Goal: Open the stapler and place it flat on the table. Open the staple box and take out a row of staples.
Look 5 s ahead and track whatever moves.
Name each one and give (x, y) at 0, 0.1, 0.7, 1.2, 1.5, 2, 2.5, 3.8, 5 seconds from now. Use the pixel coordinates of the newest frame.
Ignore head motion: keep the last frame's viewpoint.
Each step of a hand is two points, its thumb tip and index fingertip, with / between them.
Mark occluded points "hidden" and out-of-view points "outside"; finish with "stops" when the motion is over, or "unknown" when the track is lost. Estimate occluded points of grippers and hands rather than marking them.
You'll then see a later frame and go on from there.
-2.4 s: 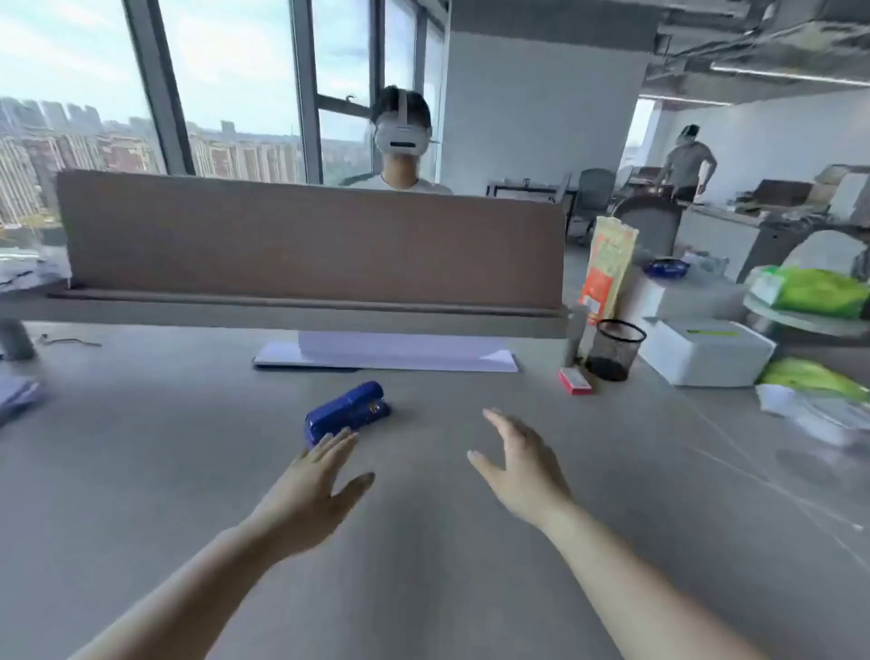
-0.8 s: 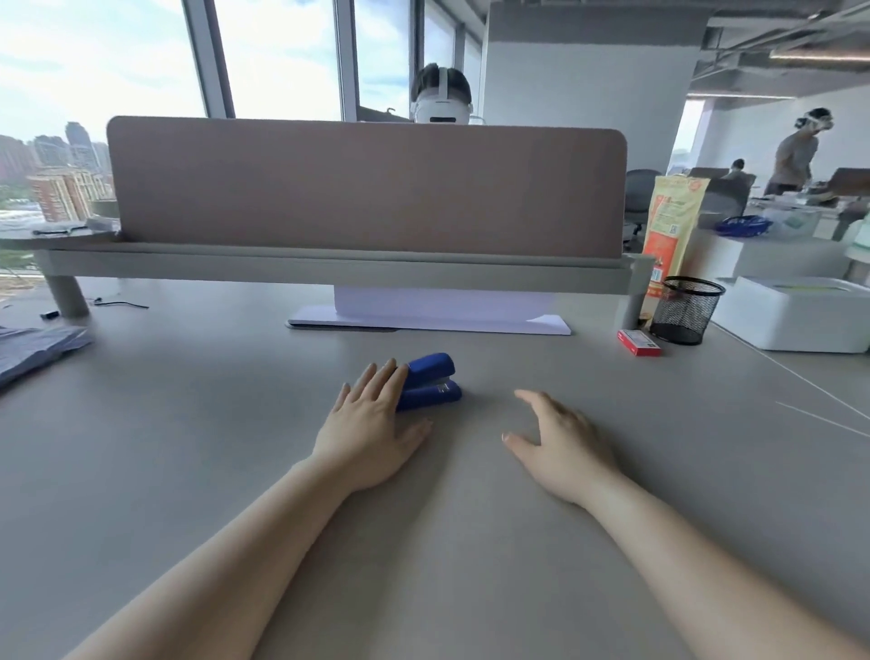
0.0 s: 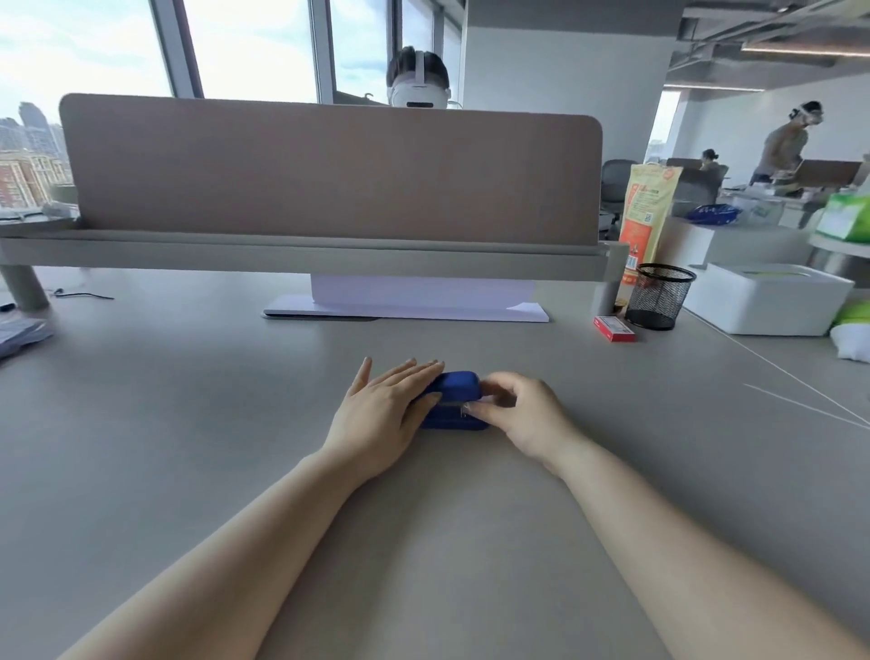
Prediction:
blue stapler: (446, 401) (446, 404) (426, 413) (412, 413) (405, 408) (392, 400) stops
red and white staple box: (614, 328) (614, 328) (614, 328) (614, 328) (614, 328) (614, 328) (614, 328) (644, 383) (645, 409)
left hand: (436, 390)/(443, 356) (438, 390)/(444, 364) (405, 360)/(408, 337) (363, 360)/(348, 302) (345, 386)/(314, 336) (338, 398)/(296, 396) (462, 377)/(435, 333) (612, 392)/(588, 352) (645, 414)/(637, 369)
right hand: (463, 405)/(464, 388) (464, 407)/(465, 393) (462, 402)/(467, 397) (462, 400)/(468, 398) (467, 395)/(473, 397) (473, 393)/(480, 381) (588, 394)/(601, 375) (659, 404)/(649, 387) (664, 426)/(673, 395)

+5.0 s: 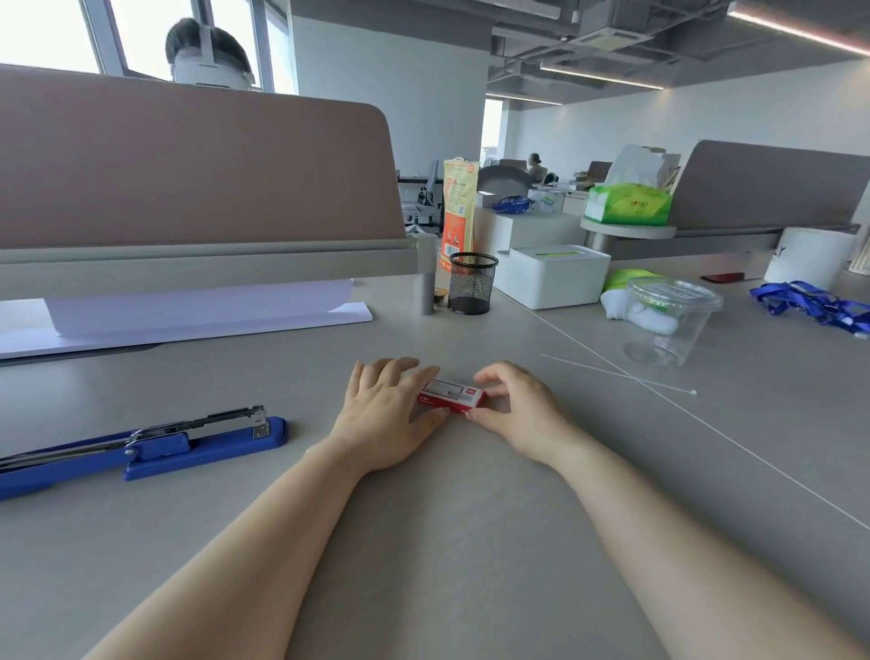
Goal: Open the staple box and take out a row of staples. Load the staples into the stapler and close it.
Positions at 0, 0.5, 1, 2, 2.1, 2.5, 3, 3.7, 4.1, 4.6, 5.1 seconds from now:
red and white staple box: (451, 396) (452, 412) (442, 405) (440, 405) (440, 405) (440, 404) (441, 404) (438, 405) (413, 415) stops
silver row of staples: hidden hidden hidden (481, 397) (483, 394) (498, 386) (493, 397) (479, 381) (362, 369) (237, 387) (226, 395)
left hand: (446, 403)/(438, 359) (454, 414)/(450, 388) (439, 411)/(436, 383) (444, 409)/(437, 382) (438, 407)/(436, 380) (437, 406)/(430, 375) (441, 410)/(430, 389) (446, 415)/(428, 380) (246, 418)/(236, 382) (152, 441)/(161, 410) (141, 441)/(152, 416)
right hand: (466, 411)/(473, 378) (478, 428)/(474, 390) (492, 419)/(484, 391) (481, 401)/(479, 382) (482, 400)/(488, 381) (505, 374)/(507, 368) (501, 382)/(499, 383) (493, 371)/(491, 371) (376, 357)/(371, 357) (255, 380)/(246, 369) (242, 393)/(236, 383)

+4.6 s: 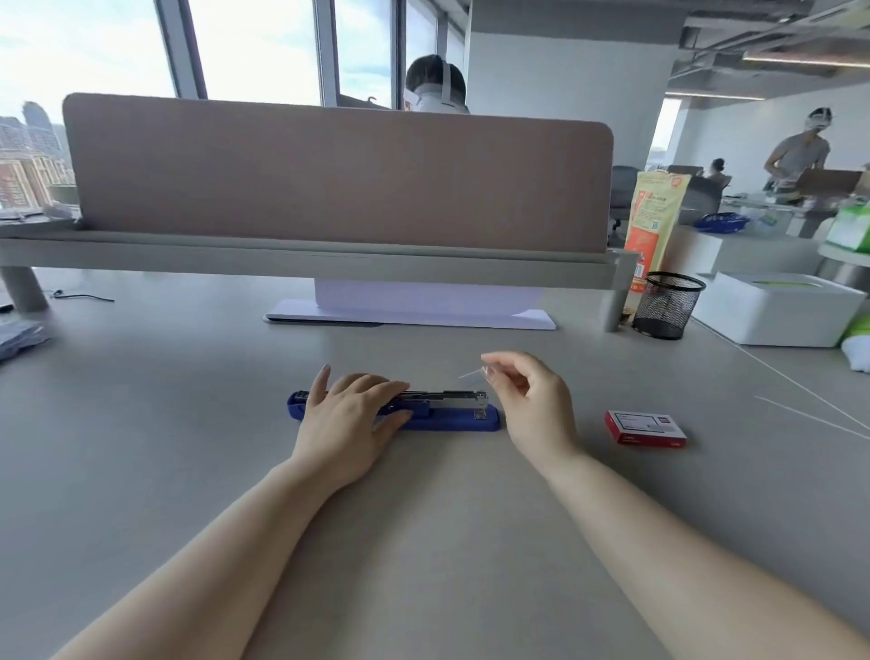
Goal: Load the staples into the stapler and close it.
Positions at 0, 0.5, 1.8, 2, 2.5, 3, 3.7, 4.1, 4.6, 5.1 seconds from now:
blue stapler: (405, 411) (403, 413) (397, 410) (396, 409) (408, 407) (446, 402) (454, 406) (452, 404) (479, 393) (488, 336)
red and white staple box: (646, 429) (646, 429) (646, 429) (646, 429) (646, 429) (646, 429) (646, 429) (646, 429) (634, 428) (564, 349)
left hand: (412, 403)/(409, 379) (401, 401)/(406, 383) (378, 397)/(339, 354) (358, 403)/(293, 374) (362, 372)/(285, 311) (442, 422)/(428, 355) (450, 433)/(447, 374) (462, 436)/(442, 368) (501, 425)/(470, 358) (506, 359)/(481, 313)
right hand: (488, 369)/(480, 359) (477, 379)/(471, 369) (469, 402)/(476, 382) (473, 400)/(477, 394) (477, 403)/(476, 392) (491, 406)/(492, 374) (529, 405)/(480, 376) (540, 414)/(523, 372) (599, 445)/(620, 405) (534, 373)/(560, 340)

